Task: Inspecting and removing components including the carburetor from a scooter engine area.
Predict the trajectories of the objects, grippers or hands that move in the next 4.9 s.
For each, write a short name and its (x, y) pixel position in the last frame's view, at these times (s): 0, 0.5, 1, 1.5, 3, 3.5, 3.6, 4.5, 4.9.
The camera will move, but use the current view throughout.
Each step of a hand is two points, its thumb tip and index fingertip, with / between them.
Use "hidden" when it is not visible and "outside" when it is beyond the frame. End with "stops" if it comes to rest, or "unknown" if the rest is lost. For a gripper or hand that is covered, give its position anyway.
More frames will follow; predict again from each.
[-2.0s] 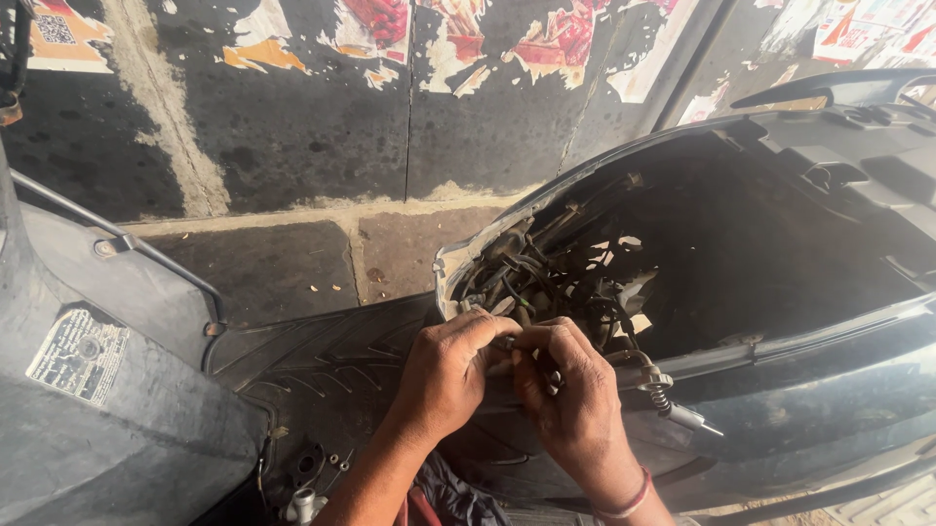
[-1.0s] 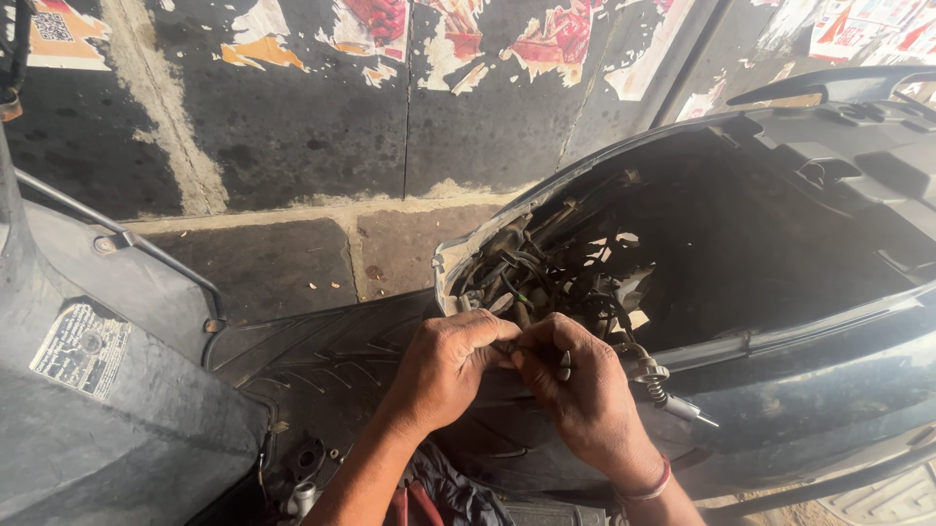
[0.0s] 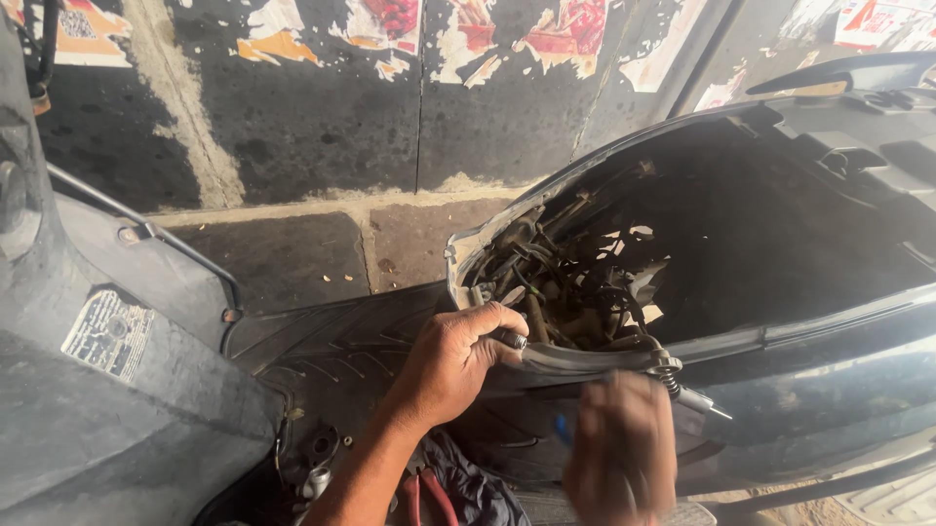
blue-handled cutting pliers: (563, 428) (498, 493) hidden hidden (473, 473) stops
left hand: (501, 337)/(527, 330) (520, 348)/(519, 330) (513, 347)/(512, 332) (507, 347)/(504, 333) (501, 342)/(505, 332) (509, 346)/(511, 333) (512, 347)/(514, 331) (510, 345)/(519, 332) (517, 346)/(521, 333)
right hand: (580, 393)/(588, 387) (420, 492)/(429, 461) (453, 400)/(415, 388) (474, 363)/(433, 350) (531, 357)/(520, 345) (534, 352)/(518, 343) (533, 352)/(520, 344) (528, 362)/(523, 346) (522, 366)/(527, 344)

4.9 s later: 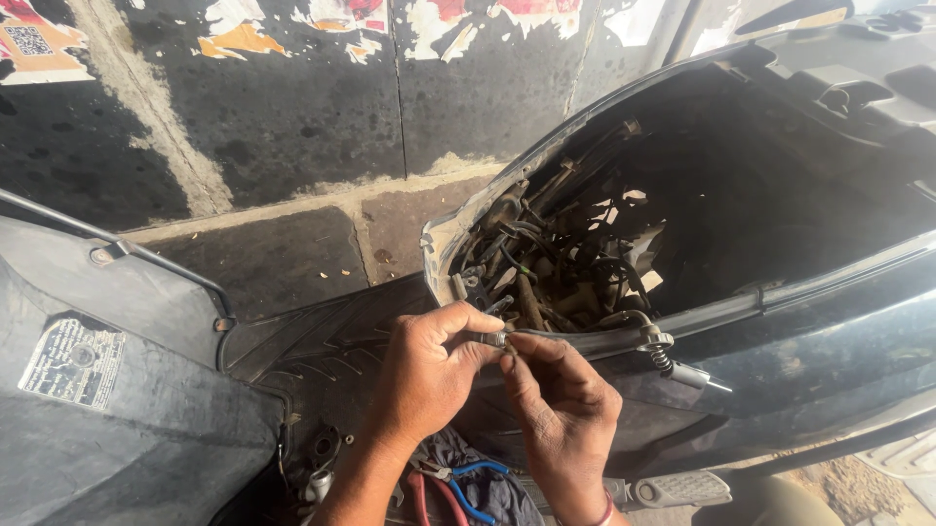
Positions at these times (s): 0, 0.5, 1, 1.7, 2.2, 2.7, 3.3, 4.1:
cable with metal end fitting: (493, 339) (498, 341) (498, 340) (493, 342) (482, 329) (473, 316) (478, 317) (482, 335)
small coil spring: hidden hidden hidden hidden hidden (515, 470) (518, 394) hidden
small brass plunger: hidden hidden hidden (515, 349) (507, 404) (501, 452) hidden hidden
left hand: (500, 342)/(503, 328) (506, 341)/(513, 325) (504, 341)/(511, 324) (490, 337)/(507, 328) (489, 338)/(497, 319) (481, 328)/(484, 304) (477, 326)/(488, 302) (477, 339)/(493, 320)
right hand: (508, 364)/(511, 338) (523, 355)/(521, 339) (523, 354)/(520, 341) (532, 354)/(517, 345) (541, 398)/(515, 389) (518, 481)/(492, 433) (527, 404)/(514, 382) (508, 349)/(510, 333)

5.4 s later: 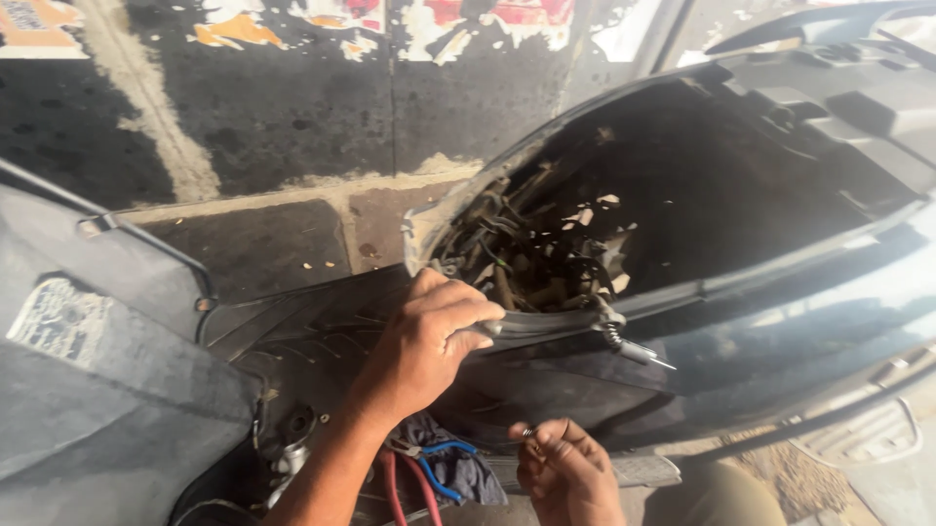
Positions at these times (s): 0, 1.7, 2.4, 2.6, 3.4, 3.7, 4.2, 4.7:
cable with metal end fitting: (488, 326) hidden (411, 313) (443, 314) (505, 326) (515, 330) (532, 335) (532, 335)
silver carburetor with wire connector: hidden hidden hidden hidden (283, 466) (283, 466) (283, 466) (263, 469)
left hand: (491, 344)/(498, 311) (357, 354)/(359, 338) (419, 311)/(418, 297) (450, 316)/(455, 294) (488, 334)/(519, 298) (496, 337)/(530, 302) (482, 348)/(506, 294) (274, 407)/(223, 411)
right hand: (551, 433)/(546, 436) (449, 465)/(441, 468) (474, 451)/(474, 456) (479, 424)/(476, 416) (502, 337)/(515, 313) (510, 344)/(528, 311) (530, 394)/(545, 358) (491, 493)/(484, 478)

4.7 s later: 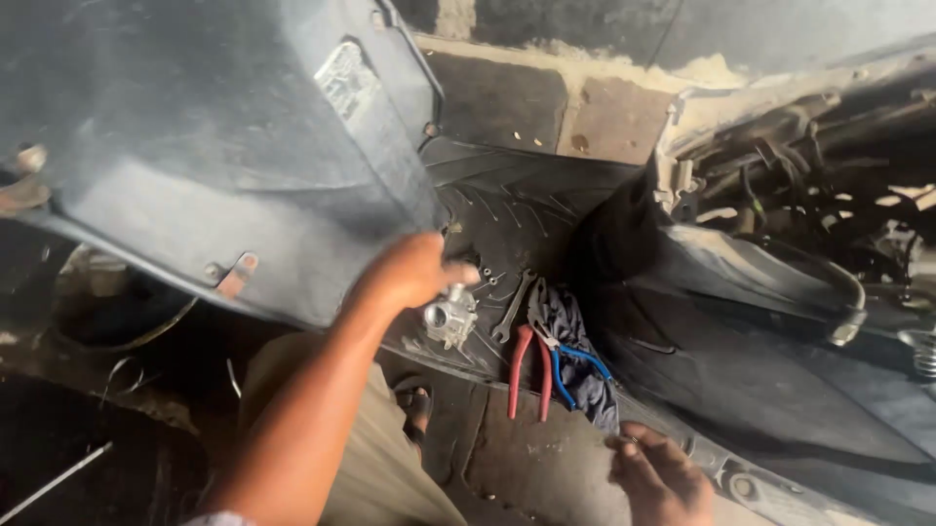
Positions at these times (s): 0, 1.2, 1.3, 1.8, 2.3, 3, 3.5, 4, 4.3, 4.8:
silver carburetor with wire connector: (450, 317) (558, 427) (560, 432) (555, 430) (540, 433) (585, 462) (590, 458) (588, 456) (587, 449) (593, 458)
small coil spring: hidden (600, 462) (595, 467) (688, 450) (648, 492) (652, 488) (647, 498) (617, 520) (618, 519) (696, 490)
small brass plunger: hidden hidden hidden (646, 454) (631, 459) (610, 465) hidden hidden hidden (627, 486)
left hand: (475, 271)/(435, 258) (568, 475)/(577, 368) (565, 477)/(577, 368) (561, 473)/(575, 374) (548, 470)/(558, 375) (590, 513)/(592, 400) (595, 512)/(592, 406) (604, 516)/(593, 401) (612, 514)/(603, 402) (604, 518)/(601, 399)
right hand: (630, 446)/(627, 430) (605, 476)/(617, 465) (601, 480)/(610, 470) (702, 445)/(670, 445) (669, 483)/(638, 488) (678, 483)/(648, 479) (671, 494)/(644, 492) (642, 512)/(618, 510) (642, 516)/(622, 511) (728, 501)/(707, 485)

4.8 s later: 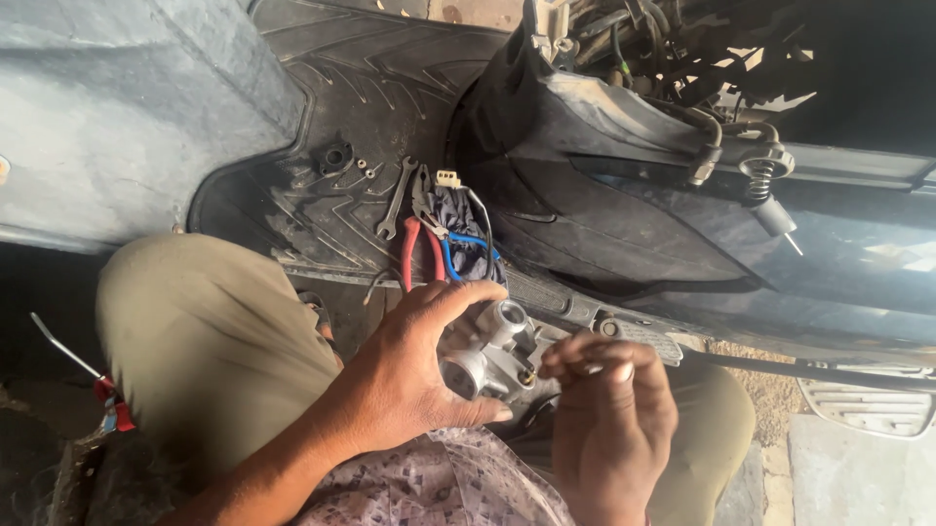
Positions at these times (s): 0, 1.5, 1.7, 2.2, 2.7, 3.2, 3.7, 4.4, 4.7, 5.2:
left hand: (503, 414)/(497, 292) (485, 402)/(502, 292) (484, 406)/(507, 294) (481, 403)/(505, 295) (472, 377)/(513, 294) (478, 360)/(515, 302) (489, 364)/(497, 279) (483, 377)/(488, 281) (490, 377)/(495, 286) (489, 359)/(511, 302)
right hand: (622, 375)/(602, 364) (534, 388)/(534, 364) (529, 402)/(524, 375) (533, 412)/(517, 374) (557, 359)/(550, 348) (524, 380)/(529, 365) (529, 380)/(539, 368) (513, 399)/(511, 368) (569, 389)/(577, 370) (525, 401)/(528, 384)

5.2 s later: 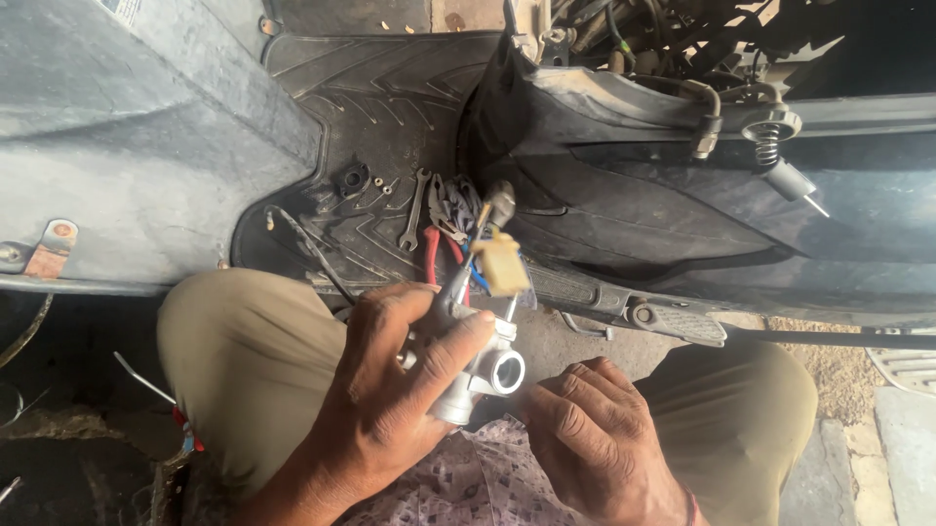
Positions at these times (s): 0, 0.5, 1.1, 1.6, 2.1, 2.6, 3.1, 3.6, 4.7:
silver carburetor with wire connector: (475, 370) (473, 361) (459, 346) (458, 344) (455, 343) (455, 343) (462, 345) stops
left hand: (481, 372)/(483, 317) (470, 364)/(484, 321) (473, 364)/(461, 285) (476, 365)/(462, 281) (476, 370)/(455, 276) (477, 374)/(456, 273) (472, 364)/(463, 280) (476, 370)/(460, 274) (482, 365)/(464, 272)
right hand: (527, 409)/(521, 392) (514, 409)/(505, 367) (533, 370)/(526, 357) (519, 369)/(518, 348) (515, 373)/(515, 351) (517, 371)/(520, 348) (514, 366)/(509, 347) (507, 374)/(516, 346) (525, 366)/(515, 347)

